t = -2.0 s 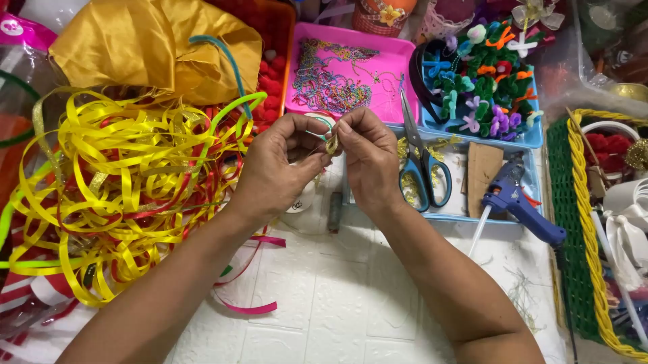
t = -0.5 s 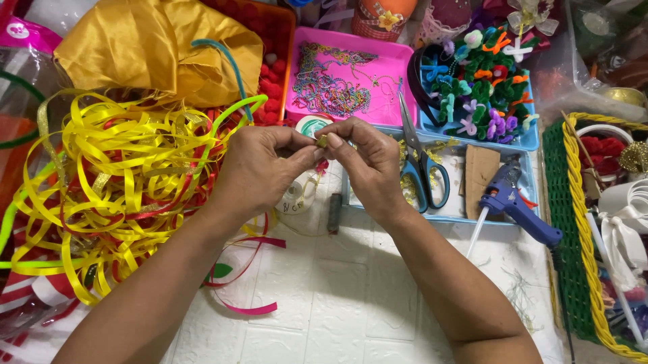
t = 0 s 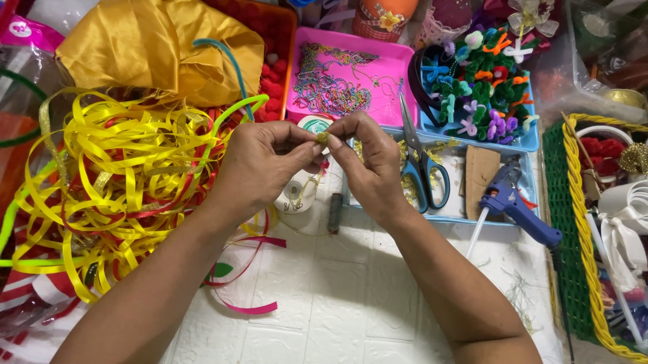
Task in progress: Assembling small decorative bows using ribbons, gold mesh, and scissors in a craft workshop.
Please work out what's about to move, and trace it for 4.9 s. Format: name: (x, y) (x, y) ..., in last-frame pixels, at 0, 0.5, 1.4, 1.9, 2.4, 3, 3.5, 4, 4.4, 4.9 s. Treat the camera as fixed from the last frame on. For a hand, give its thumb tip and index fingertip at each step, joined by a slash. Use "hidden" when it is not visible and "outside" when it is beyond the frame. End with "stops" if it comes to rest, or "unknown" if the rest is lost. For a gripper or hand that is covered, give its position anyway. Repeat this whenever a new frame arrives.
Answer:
small gold mesh ribbon bow: (322, 139) (325, 135) (325, 134) (313, 117) (314, 120) (329, 135) (330, 140) (330, 139) (328, 137) (332, 144)
left hand: (315, 150)/(324, 142) (322, 145)/(325, 140) (328, 145)/(327, 143) (313, 127)/(308, 120) (323, 130)/(318, 121) (329, 149)/(330, 136) (330, 152)/(332, 141) (332, 153)/(332, 140) (330, 146)/(329, 137) (334, 155)/(333, 146)
right hand: (335, 135)/(328, 131) (337, 136)/(334, 133) (338, 134)/(333, 131) (326, 137)/(311, 131) (319, 144)/(311, 135) (344, 136)/(338, 131) (345, 135)/(339, 135) (345, 135)/(337, 133) (344, 134)/(339, 136) (342, 140)/(335, 140)

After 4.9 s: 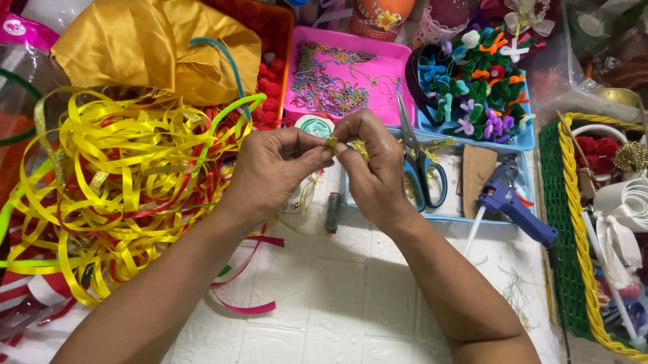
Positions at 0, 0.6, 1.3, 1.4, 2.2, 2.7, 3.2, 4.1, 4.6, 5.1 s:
small gold mesh ribbon bow: (331, 144) (328, 137) (322, 134) (322, 135) (323, 131) (326, 135) (327, 136) (324, 133) (327, 140) (329, 143)
left hand: (333, 154)/(332, 146) (331, 151)/(331, 143) (322, 145)/(324, 138) (323, 146)/(325, 139) (322, 145)/(324, 139) (326, 145)/(326, 137) (321, 144)/(327, 136) (322, 145)/(326, 139) (323, 149)/(328, 142) (327, 152)/(332, 146)
right hand: (340, 140)/(334, 139) (341, 137)/(335, 128) (333, 135)/(327, 133) (334, 135)/(325, 133) (332, 134)/(321, 115) (334, 132)/(333, 133) (338, 137)/(336, 144) (337, 131)/(326, 122) (337, 136)/(335, 137) (340, 136)/(336, 141)

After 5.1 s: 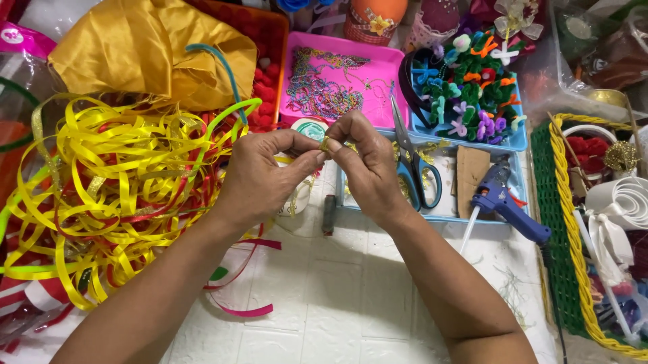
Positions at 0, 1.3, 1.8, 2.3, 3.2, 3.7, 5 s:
small gold mesh ribbon bow: (324, 147) (351, 155) (349, 142) (347, 150) (354, 158) (345, 154) (313, 98)
left hand: (322, 156)/(326, 149) (346, 168)/(348, 158) (332, 152)/(335, 155) (339, 155)/(336, 161) (349, 170)/(346, 175) (346, 164)/(340, 171) (318, 116)/(311, 108)
right hand: (335, 140)/(331, 144) (359, 152)/(356, 146) (376, 136)/(373, 137) (364, 147)/(350, 140) (372, 163)/(345, 141) (369, 154)/(355, 144) (310, 170)/(300, 173)

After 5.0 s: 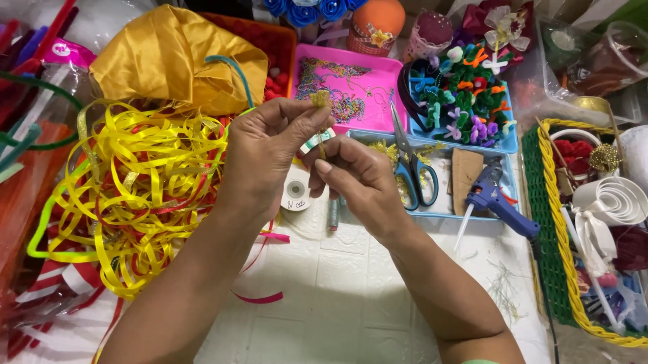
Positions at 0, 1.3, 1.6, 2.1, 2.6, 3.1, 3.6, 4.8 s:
small gold mesh ribbon bow: (320, 100) (341, 127) (340, 136) (342, 141) (330, 139) (328, 151) (326, 155) (307, 139)
left hand: (324, 115)/(318, 109) (339, 138)/(342, 137) (336, 144)/(339, 139) (335, 155)/(338, 141) (317, 147)/(326, 150) (329, 161)/(328, 171) (323, 164)/(314, 184) (302, 146)/(308, 155)
right hand: (317, 162)/(308, 165) (353, 138)/(346, 150) (348, 143)/(344, 157) (353, 145)/(347, 157) (342, 149)/(338, 153) (327, 157)/(321, 142) (328, 152)/(335, 155) (408, 181)/(414, 152)

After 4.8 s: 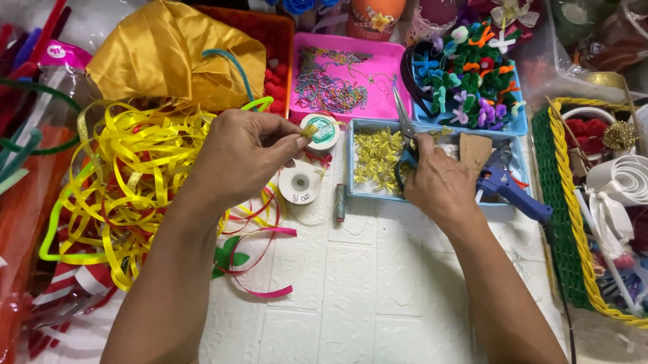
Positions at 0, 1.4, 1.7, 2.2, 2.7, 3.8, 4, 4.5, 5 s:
small gold mesh ribbon bow: (309, 132) (315, 114) stops
scissors with blue and black handles: (409, 142) (349, 190) (340, 174) (332, 170) (331, 168) (332, 171) (331, 169) (329, 171) (327, 174)
left hand: (304, 140)/(310, 149) (317, 126)/(320, 123) (318, 130)/(317, 129) (314, 125)/(315, 130) (314, 122)/(317, 129) (324, 119)/(326, 124) (325, 122)/(327, 123) (320, 122)/(322, 123) (320, 125)/(323, 126)
right hand: (414, 170)/(419, 141) (355, 220)/(337, 221) (340, 201)/(327, 206) (327, 198)/(324, 205) (325, 198)/(326, 203) (325, 195)/(317, 200) (323, 197)/(314, 200) (319, 201)/(308, 204) (315, 204)/(307, 203)

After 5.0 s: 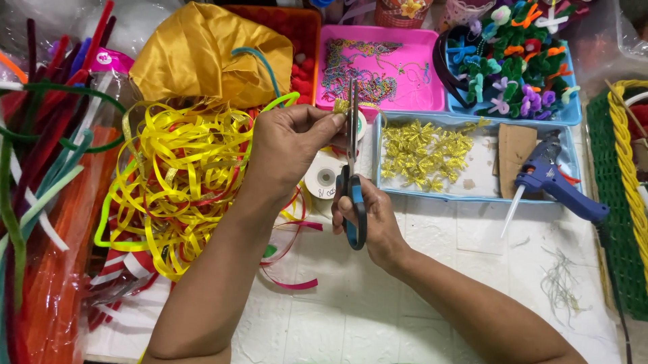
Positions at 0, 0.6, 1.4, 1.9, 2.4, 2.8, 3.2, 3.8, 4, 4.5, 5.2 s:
small gold mesh ribbon bow: (340, 106) (340, 108) (340, 108) (329, 99) (336, 103) (351, 115) (351, 132) (362, 134) (362, 131) (355, 132) (357, 118)
scissors with blue and black handles: (351, 169) (352, 166) (354, 167) (425, 116) (449, 140) (443, 134) stops
left hand: (344, 119)/(347, 120) (344, 121)/(347, 123) (346, 119)/(350, 120) (335, 112)/(334, 110) (342, 115)/(339, 114) (349, 127)/(352, 126) (353, 142)/(364, 139) (364, 142)/(370, 127) (360, 138)/(366, 125) (351, 137)/(355, 132) (367, 131)/(363, 103)
right hand: (339, 199)/(332, 198) (341, 199)/(336, 200) (347, 199)/(341, 208) (431, 158)/(445, 157) (450, 171)/(472, 166) (389, 142)/(388, 113) (359, 126)/(357, 130) (374, 120)/(372, 130) (373, 119)/(371, 127) (365, 125)/(365, 128) (368, 121)/(372, 132)

